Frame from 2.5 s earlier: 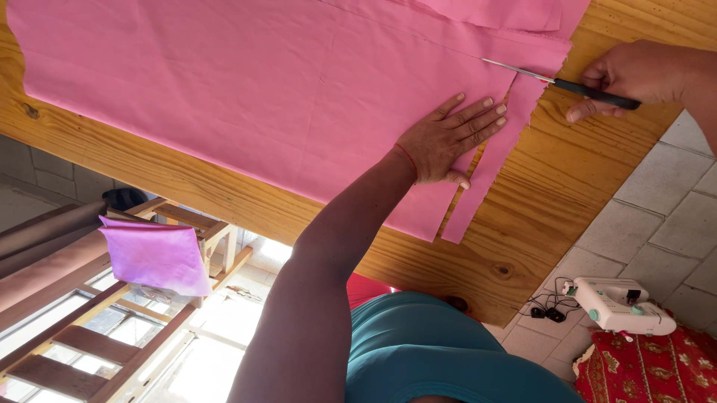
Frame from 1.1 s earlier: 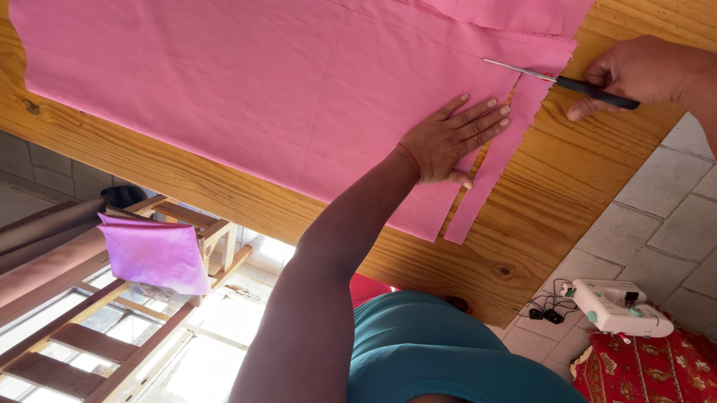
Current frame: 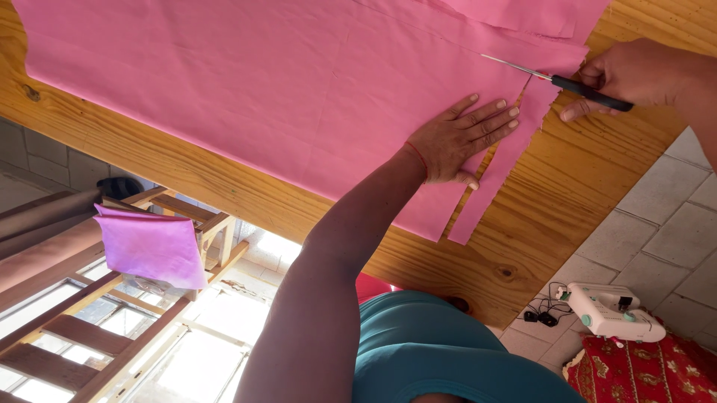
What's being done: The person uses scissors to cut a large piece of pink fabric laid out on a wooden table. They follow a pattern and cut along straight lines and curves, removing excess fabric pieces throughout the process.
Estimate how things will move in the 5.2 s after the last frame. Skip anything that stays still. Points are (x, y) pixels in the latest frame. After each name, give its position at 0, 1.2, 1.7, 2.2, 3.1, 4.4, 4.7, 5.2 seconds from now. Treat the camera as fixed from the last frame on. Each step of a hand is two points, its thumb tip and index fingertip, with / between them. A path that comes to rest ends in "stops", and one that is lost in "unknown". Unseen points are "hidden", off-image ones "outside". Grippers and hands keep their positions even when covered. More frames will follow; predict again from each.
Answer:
black-handled scissors: (559, 82) (558, 78) (550, 78) (547, 77) (541, 70) (530, 67) stops
right hand: (558, 120)/(604, 107) (559, 117)/(604, 102) (548, 115)/(581, 110) (546, 115)/(577, 111) (542, 109)/(586, 100) (531, 106)/(563, 104) (530, 105)/(556, 101) (531, 103)/(556, 103)

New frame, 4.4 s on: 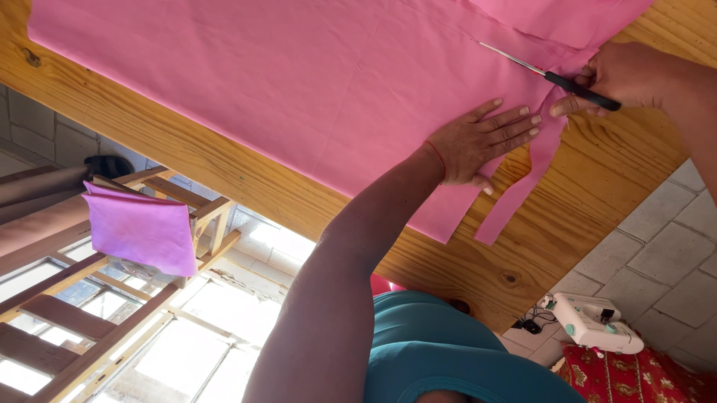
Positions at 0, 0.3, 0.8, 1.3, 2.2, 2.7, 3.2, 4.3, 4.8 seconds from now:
black-handled scissors: (552, 77) (552, 77) (551, 78) (550, 77) (552, 75) (543, 71) (538, 68) (530, 63) (529, 62)
right hand: (550, 116)/(581, 117) (550, 115)/(574, 113) (550, 113)/(574, 115) (549, 111)/(562, 112) (553, 110)/(579, 109) (545, 109)/(576, 104) (538, 107)/(574, 101) (529, 99)/(574, 99) (527, 99)/(571, 98)

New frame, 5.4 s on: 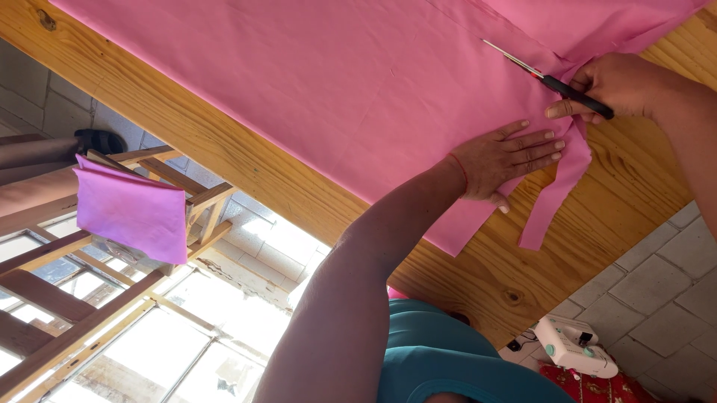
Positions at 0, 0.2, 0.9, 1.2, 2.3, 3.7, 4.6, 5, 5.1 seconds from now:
black-handled scissors: (550, 82) (549, 81) (543, 75) (537, 70) (535, 66) (521, 54) (513, 45) (505, 40) (505, 39)
right hand: (542, 117)/(587, 120) (543, 118)/(583, 122) (539, 111)/(567, 113) (531, 107)/(555, 109) (528, 102)/(563, 103) (513, 89)/(549, 87) (507, 79)/(539, 81) (500, 75)/(529, 73) (501, 75)/(534, 73)

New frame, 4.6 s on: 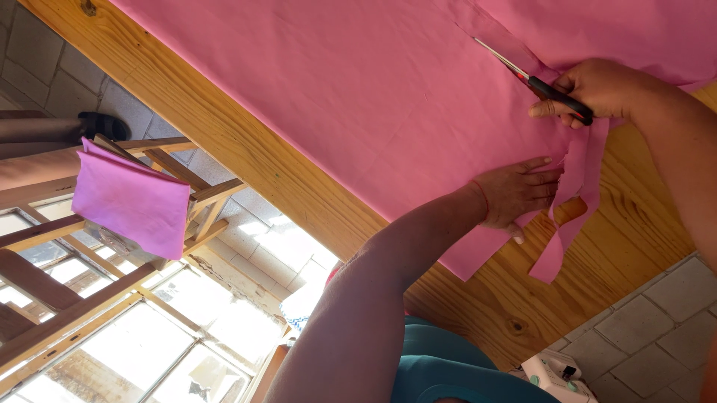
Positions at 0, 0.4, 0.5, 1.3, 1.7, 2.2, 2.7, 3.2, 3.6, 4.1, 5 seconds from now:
black-handled scissors: (536, 84) (528, 78) (528, 78) (524, 73) (519, 66) (512, 60) (512, 58) (505, 54) (504, 52) (499, 46) (496, 39)
right hand: (526, 115)/(556, 120) (520, 110)/(548, 111) (521, 110)/(553, 112) (517, 106)/(543, 110) (510, 99)/(542, 106) (504, 93)/(535, 97) (503, 92)/(535, 97) (497, 85)/(525, 91) (497, 85)/(527, 88) (492, 79)/(517, 82) (489, 73)/(521, 77)

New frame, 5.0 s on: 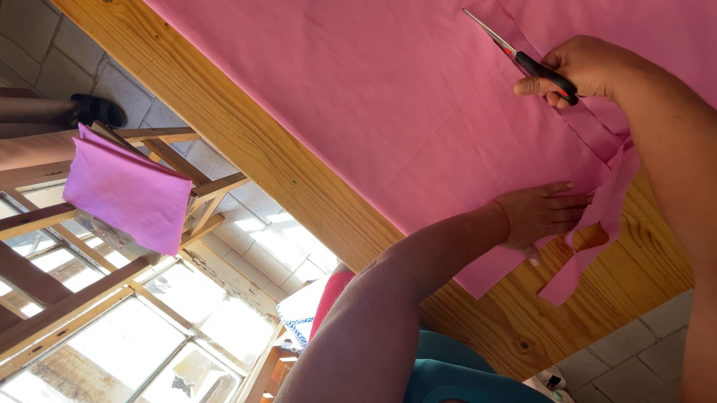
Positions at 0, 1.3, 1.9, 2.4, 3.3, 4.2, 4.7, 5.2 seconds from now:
black-handled scissors: (523, 59) (517, 50) (520, 50) (518, 69) (515, 67) (511, 67) (505, 58) (499, 51)
left hand: (541, 265)/(580, 222) (542, 265)/(583, 222) (521, 268)/(566, 227) (355, 90)/(375, 10) (318, 50)/outside stops
right hand: (513, 92)/(545, 99) (508, 82)/(540, 93) (511, 83)/(540, 93) (509, 106)/(533, 107) (510, 101)/(527, 103) (507, 101)/(530, 104) (499, 94)/(525, 95) (495, 88)/(519, 90)

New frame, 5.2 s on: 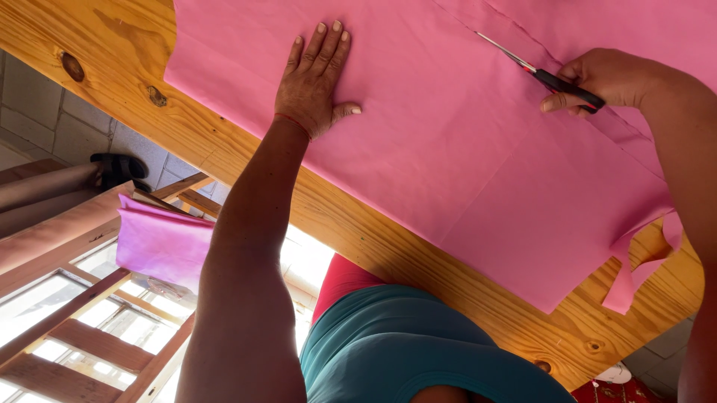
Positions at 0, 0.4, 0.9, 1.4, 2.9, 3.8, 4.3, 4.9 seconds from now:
black-handled scissors: (542, 75) (543, 73) (536, 69) (530, 65) (513, 49) (502, 40) (494, 34) (488, 29)
right hand: (543, 111)/(568, 110) (544, 108)/(564, 106) (533, 103)/(571, 101) (527, 99)/(559, 97) (511, 85)/(545, 86) (498, 75)/(531, 77) (491, 70)/(518, 71) (486, 64)/(517, 66)

